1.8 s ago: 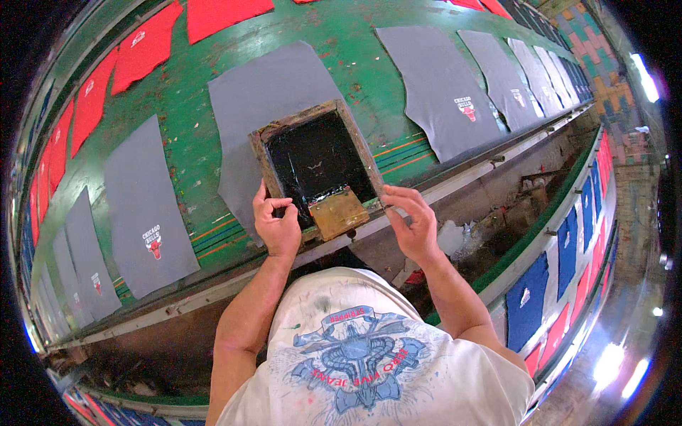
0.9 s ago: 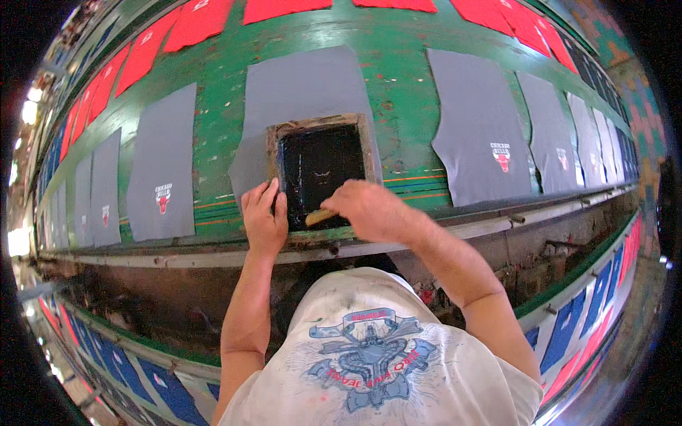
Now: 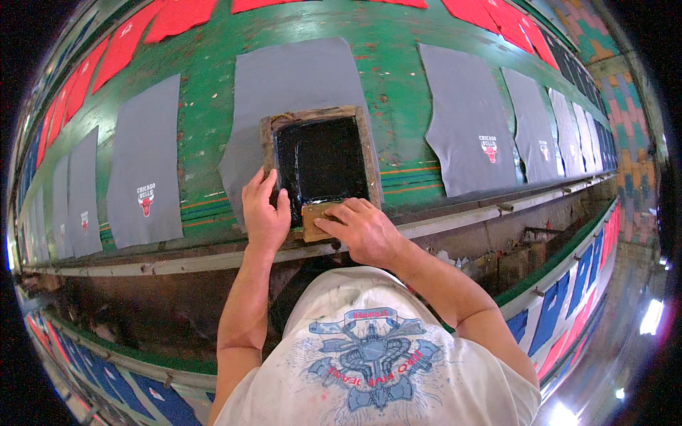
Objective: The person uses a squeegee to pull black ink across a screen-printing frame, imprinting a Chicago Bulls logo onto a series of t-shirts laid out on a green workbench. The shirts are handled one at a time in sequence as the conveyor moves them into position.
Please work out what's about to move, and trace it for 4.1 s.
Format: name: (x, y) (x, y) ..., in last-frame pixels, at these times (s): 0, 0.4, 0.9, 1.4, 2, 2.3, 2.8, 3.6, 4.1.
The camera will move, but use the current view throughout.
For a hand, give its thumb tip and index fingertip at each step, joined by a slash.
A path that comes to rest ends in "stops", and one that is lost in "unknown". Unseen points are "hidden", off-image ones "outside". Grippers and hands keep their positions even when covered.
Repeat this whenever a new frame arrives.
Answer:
wooden screen-printing frame: (321, 170) (320, 170) (361, 147) (484, 147) (488, 154) (488, 155) (486, 156) (492, 157) (480, 154)
wooden squeegee: (325, 220) (499, 194) (499, 194) (499, 194) (499, 194) (499, 194) (499, 194) (499, 194) (485, 186)
left hand: (281, 193)/(273, 171) (278, 200)/(275, 175) (305, 188)/(308, 173) (456, 175)/(463, 168) (467, 181)/(476, 176) (465, 180)/(471, 175) (459, 178)/(461, 172) (460, 173)/(461, 168) (455, 162)/(446, 143)
right hand: (344, 237)/(321, 222) (369, 218)/(374, 188) (411, 216)/(412, 189) (520, 189)/(513, 177) (522, 192)/(514, 186) (522, 193)/(513, 185) (522, 191)/(513, 182) (521, 213)/(525, 198) (506, 196)/(500, 183)

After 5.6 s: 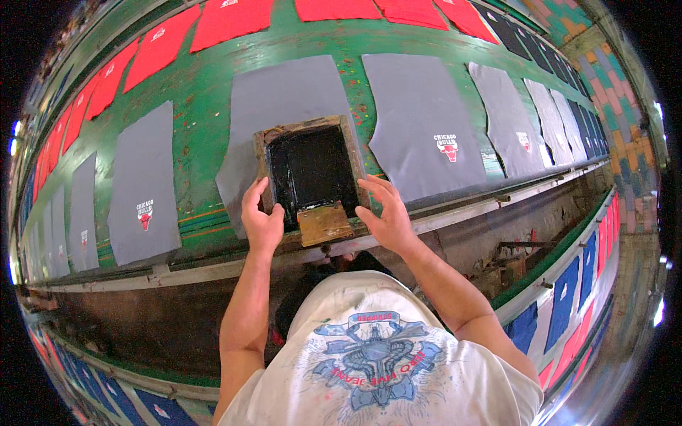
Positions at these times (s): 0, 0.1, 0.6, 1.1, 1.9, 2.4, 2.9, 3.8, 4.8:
wooden screen-printing frame: (311, 175) (311, 174) (336, 160) (438, 151) (445, 153) (447, 153) (449, 152) (442, 152) (433, 157)
wooden squeegee: (324, 225) (324, 225) (324, 225) (324, 225) (324, 225) (324, 225) (324, 225) (435, 188) (421, 147)
left hand: (276, 204)/(266, 180) (275, 205)/(268, 183) (291, 196)/(291, 179) (407, 184)/(410, 173) (417, 179)/(418, 174) (413, 180)/(412, 172) (411, 181)/(410, 173) (417, 176)/(417, 171) (409, 183)/(409, 176)
right hand: (357, 213)/(359, 183) (358, 215)/(360, 185) (391, 217)/(389, 190) (477, 197)/(475, 177) (479, 190)/(478, 172) (485, 188)/(482, 167) (491, 192)/(492, 173) (477, 187)/(468, 178) (458, 150)/(444, 140)

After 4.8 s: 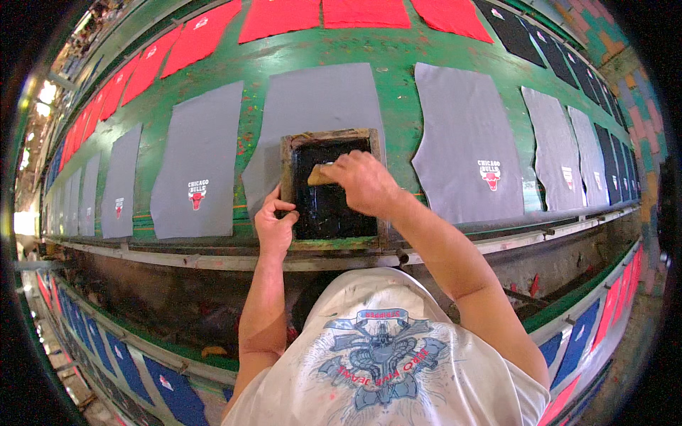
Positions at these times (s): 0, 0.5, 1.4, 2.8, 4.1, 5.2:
wooden screen-printing frame: (334, 189) (336, 188) (348, 170) (484, 181) stops
wooden squeegee: (329, 175) (330, 236) (362, 235) (362, 235) (480, 224) (471, 162)
left hand: (296, 215)/(292, 209) (298, 215)/(297, 201) (291, 212)/(291, 209) (449, 204)/(451, 201) (448, 203)/(449, 193) (450, 198)/(449, 182)
right hand: (348, 184)/(327, 171) (344, 257)/(329, 236) (409, 245)/(404, 214) (517, 224)/(514, 204) (502, 241)/(501, 223) (499, 172)/(486, 159)

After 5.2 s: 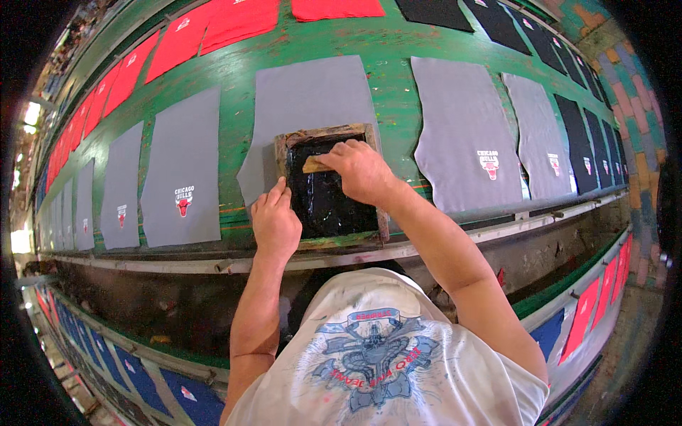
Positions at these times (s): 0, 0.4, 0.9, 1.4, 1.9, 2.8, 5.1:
wooden screen-printing frame: (331, 186) (329, 185) (329, 184) (336, 177) (443, 153) (483, 170) (484, 174)
wooden squeegee: (324, 163) (332, 220) (508, 209) stops
left hand: (287, 207)/(287, 190) (284, 205)/(284, 188) (291, 206)/(284, 179) (291, 201)/(293, 176) (399, 189)/(403, 163) (453, 194)/(457, 188) (450, 198)/(453, 190)
right hand: (344, 172)/(323, 159) (345, 235)/(327, 220) (370, 226)/(371, 197) (381, 225)/(379, 200) (481, 210)/(481, 190) (514, 210)/(512, 194) (519, 214)/(515, 197)

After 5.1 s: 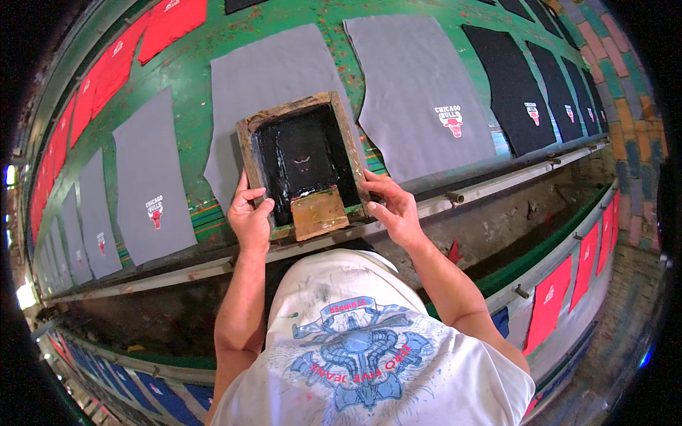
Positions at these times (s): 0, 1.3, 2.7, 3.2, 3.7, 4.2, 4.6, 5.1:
wooden squeegee: (319, 213) (319, 213) (319, 213) (317, 212) (314, 180) (303, 162) (319, 214) (477, 167)
right hand: (369, 206)/(362, 182) (394, 222)/(395, 198) (413, 199)/(417, 194) (341, 229)/(324, 214) (332, 176)/(312, 172) (324, 168)/(298, 158) (335, 230)/(312, 213) (359, 199)/(356, 173)

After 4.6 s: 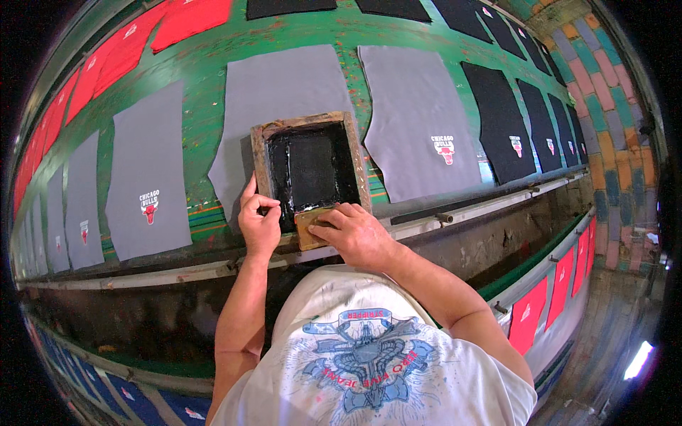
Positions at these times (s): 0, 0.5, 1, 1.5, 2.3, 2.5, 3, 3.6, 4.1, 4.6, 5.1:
wooden screen-printing frame: (310, 176) (310, 167) (413, 145) (438, 155) (439, 154) (439, 155) (438, 156) (430, 154) stops
wooden squeegee: (320, 228) (466, 195) (466, 195) (466, 195) (466, 195) (466, 195) (466, 195) (465, 194) (459, 191) (443, 127) (456, 187)
left hand: (275, 205)/(274, 207) (270, 203)/(269, 204) (372, 176)/(374, 178) (409, 182)/(412, 183) stops
right hand: (335, 245)/(315, 226) (359, 217)/(357, 193) (457, 197)/(454, 177) (477, 199)/(474, 182) (476, 196)/(470, 180) (475, 198)/(471, 179) (475, 196)/(471, 179) (466, 212)/(466, 196) (466, 198)/(455, 186) (452, 133)/(440, 123) (459, 200)/(448, 188)

